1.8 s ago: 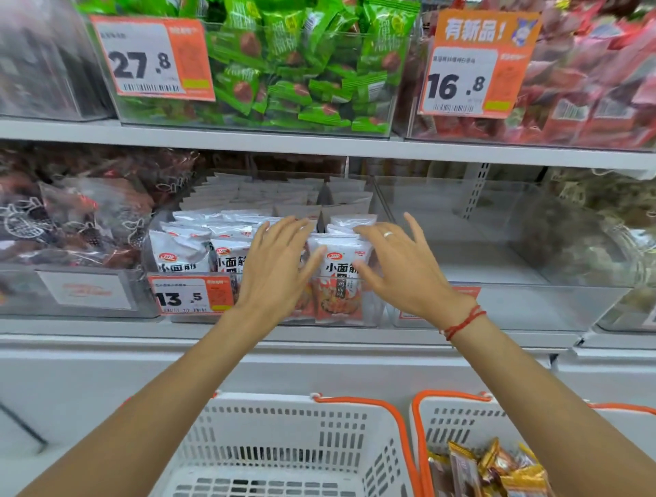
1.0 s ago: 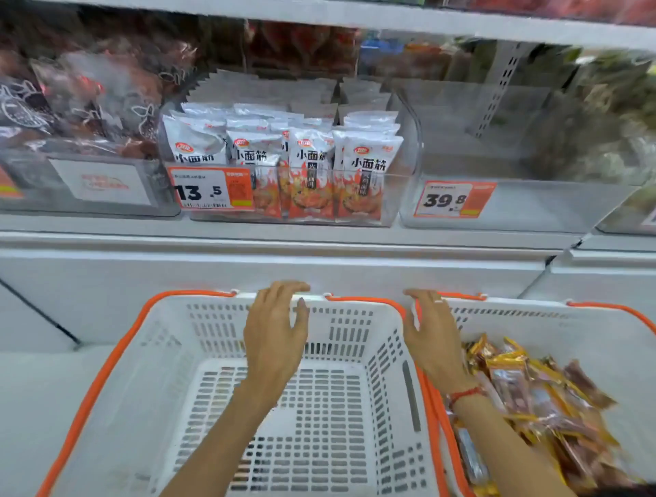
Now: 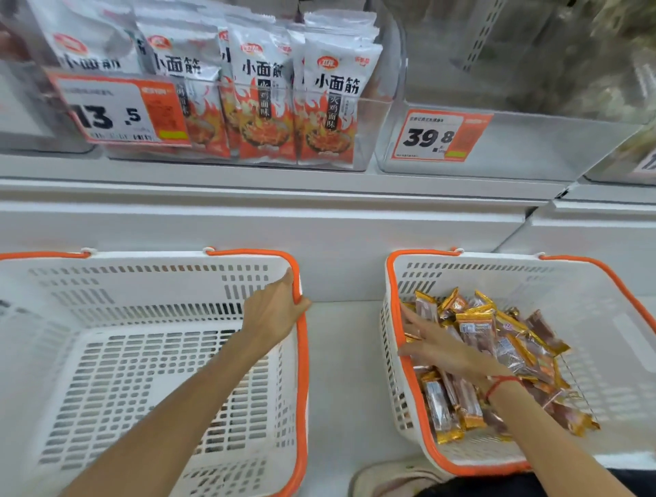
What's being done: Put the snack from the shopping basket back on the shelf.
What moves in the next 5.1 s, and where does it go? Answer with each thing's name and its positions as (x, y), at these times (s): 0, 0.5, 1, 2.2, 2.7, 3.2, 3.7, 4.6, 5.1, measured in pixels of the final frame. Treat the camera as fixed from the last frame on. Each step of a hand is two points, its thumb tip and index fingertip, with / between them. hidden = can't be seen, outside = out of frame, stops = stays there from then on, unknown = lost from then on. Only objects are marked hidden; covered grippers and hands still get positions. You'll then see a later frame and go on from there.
empty white shopping basket with orange handles: (149, 374) outside (22, 394) (4, 394) outside outside stops
white shopping basket filled with snacks: (523, 359) (502, 363) (449, 374) (341, 371) (349, 369) (344, 374) (340, 371) (358, 379) (356, 366)
bunch of brown and gold snack packets: hidden hidden hidden hidden hidden hidden hidden (323, 349) (333, 322)
left hand: (305, 290)/(292, 271) (156, 295)/(149, 272) (290, 287)/(272, 275) (173, 291)/(170, 285) (135, 307)/(123, 290) (196, 314)/(176, 292) (182, 325)/(173, 291) (208, 315)/(200, 293) (310, 333)/(324, 299)
right hand: (396, 351)/(388, 299) (390, 345)/(387, 298) (274, 365)/(291, 300) (468, 327)/(473, 295) (469, 334)/(472, 297) (468, 327)/(465, 297) (469, 321)/(465, 293) (366, 314)/(372, 312) (337, 316)/(342, 314)

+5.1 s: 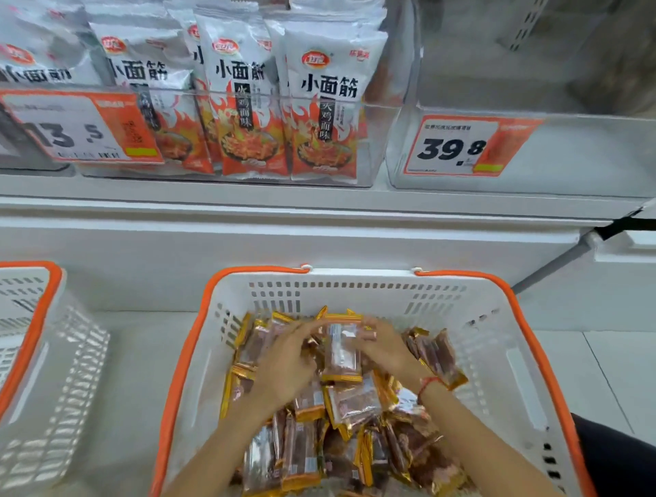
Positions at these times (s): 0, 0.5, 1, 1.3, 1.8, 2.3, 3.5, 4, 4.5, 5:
bunch of brown and gold snack packets: (340, 348) (342, 322) (312, 323) (313, 330) (363, 334) (338, 335) (373, 337) (420, 290) (644, 3) (417, 51)
left hand: (314, 359)/(331, 321) (342, 319)/(340, 307) (310, 327)/(315, 327) (311, 340)/(315, 339) (347, 351)/(326, 349) (353, 328)/(334, 318) (335, 298)/(371, 304) (407, 252)/(363, 225) outside (429, 28)/outside
right hand: (345, 341)/(352, 338) (365, 318)/(350, 324) (371, 383)/(395, 387) (403, 348)/(395, 344) (396, 348)/(385, 326) (355, 344)/(349, 308) (380, 345)/(383, 295) (401, 286)/(395, 256) outside/(540, 12) (394, 57)/(399, 46)

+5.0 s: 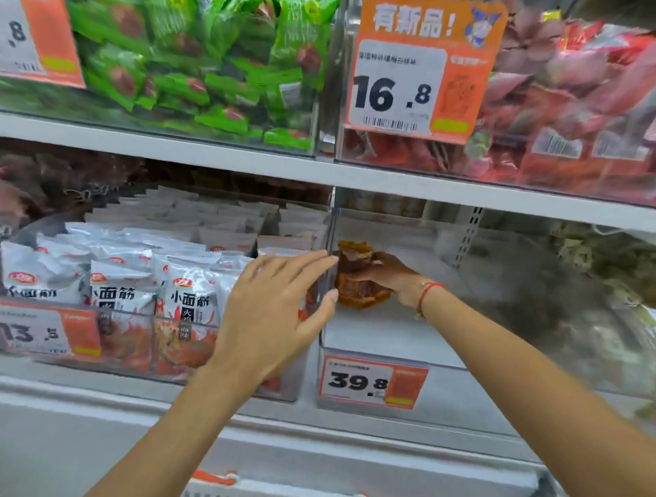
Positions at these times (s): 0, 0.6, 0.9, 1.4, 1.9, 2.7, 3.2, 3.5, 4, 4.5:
white shopping basket filled with snacks: (287, 492) (287, 492) (287, 492) (287, 492) (287, 492) (287, 492) (287, 492) outside outside outside
left hand: (332, 288)/(330, 260) (330, 289)/(329, 260) (331, 287)/(331, 259) (330, 289)/(331, 258) (330, 289)/(329, 259) (337, 289)/(316, 254) outside outside outside outside
right hand: (340, 276)/(349, 266) (357, 273)/(385, 265) (350, 276)/(361, 272) (347, 274)/(359, 271) (354, 266)/(370, 262) (393, 296)/(386, 286) outside outside outside outside

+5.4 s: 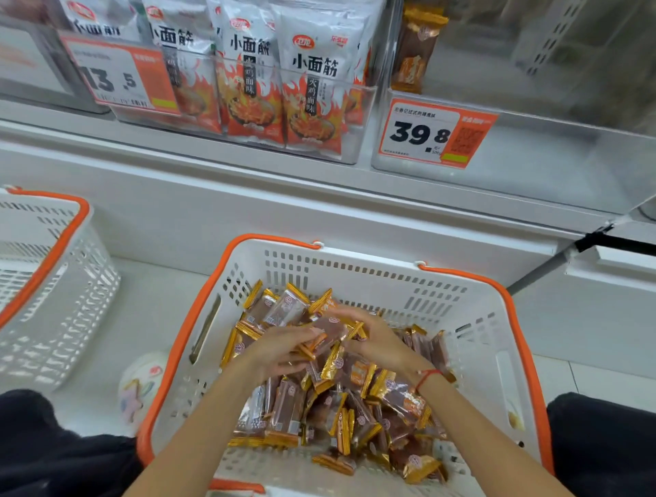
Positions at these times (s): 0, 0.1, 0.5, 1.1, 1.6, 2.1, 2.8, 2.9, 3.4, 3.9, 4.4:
bunch of brown and gold snack packets: (326, 332) (317, 323) (307, 312) (292, 292) (287, 295) (375, 314) (456, 119) (529, 49) (467, 27) (423, 62) (412, 64)
left hand: (320, 326)/(322, 337) (316, 327)/(314, 322) (315, 322)/(308, 307) (297, 273)/(298, 290) (291, 287)/(273, 272) (362, 291)/(365, 283) (424, 134)/(421, 76) (491, 53)/outside (441, 60)/outside (443, 67)/outside (443, 67)/outside
right hand: (344, 346)/(328, 317) (357, 361)/(350, 329) (362, 347)/(368, 334) (346, 291)/(342, 284) (342, 357)/(351, 334) (384, 315)/(384, 285) (410, 171)/(411, 120) (452, 129)/(449, 78) (443, 54)/(446, 43) (414, 79)/(419, 63) (409, 72)/(416, 70)

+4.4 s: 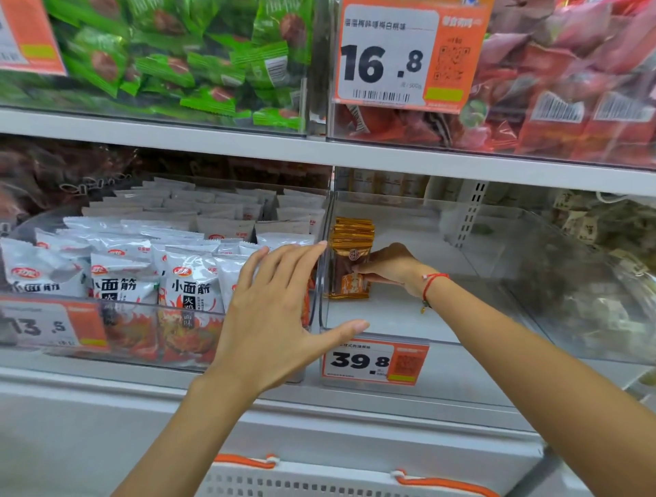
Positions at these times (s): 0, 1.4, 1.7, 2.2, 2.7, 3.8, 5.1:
left hand: (366, 314)/(325, 245) outside outside outside outside outside outside
right hand: (351, 270)/(358, 265) outside outside outside outside outside outside

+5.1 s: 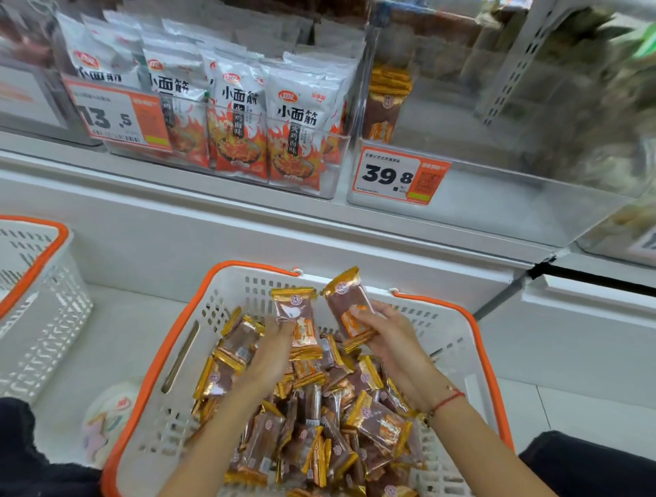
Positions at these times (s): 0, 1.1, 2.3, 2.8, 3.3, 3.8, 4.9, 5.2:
bunch of brown and gold snack packets: (297, 323) (480, 94) (382, 130) (389, 120) stops
bunch of brown and gold snack packets: hidden hidden hidden hidden (277, 354) (295, 356) (313, 331) (319, 334)
left hand: (296, 312)/(281, 307) (398, 145)/(349, 58) (396, 143)/(367, 63) (273, 198)/(276, 178) (216, 347)/(195, 306) (302, 350)/(287, 313) (294, 362)/(292, 325) (303, 323)/(308, 330)
right hand: (349, 311)/(349, 306) (449, 122)/(476, 83) (386, 131)/(403, 119) (377, 211)/(367, 199) (283, 378)/(280, 331) (294, 352)/(288, 345) (328, 328)/(323, 313) (340, 324)/(332, 310)

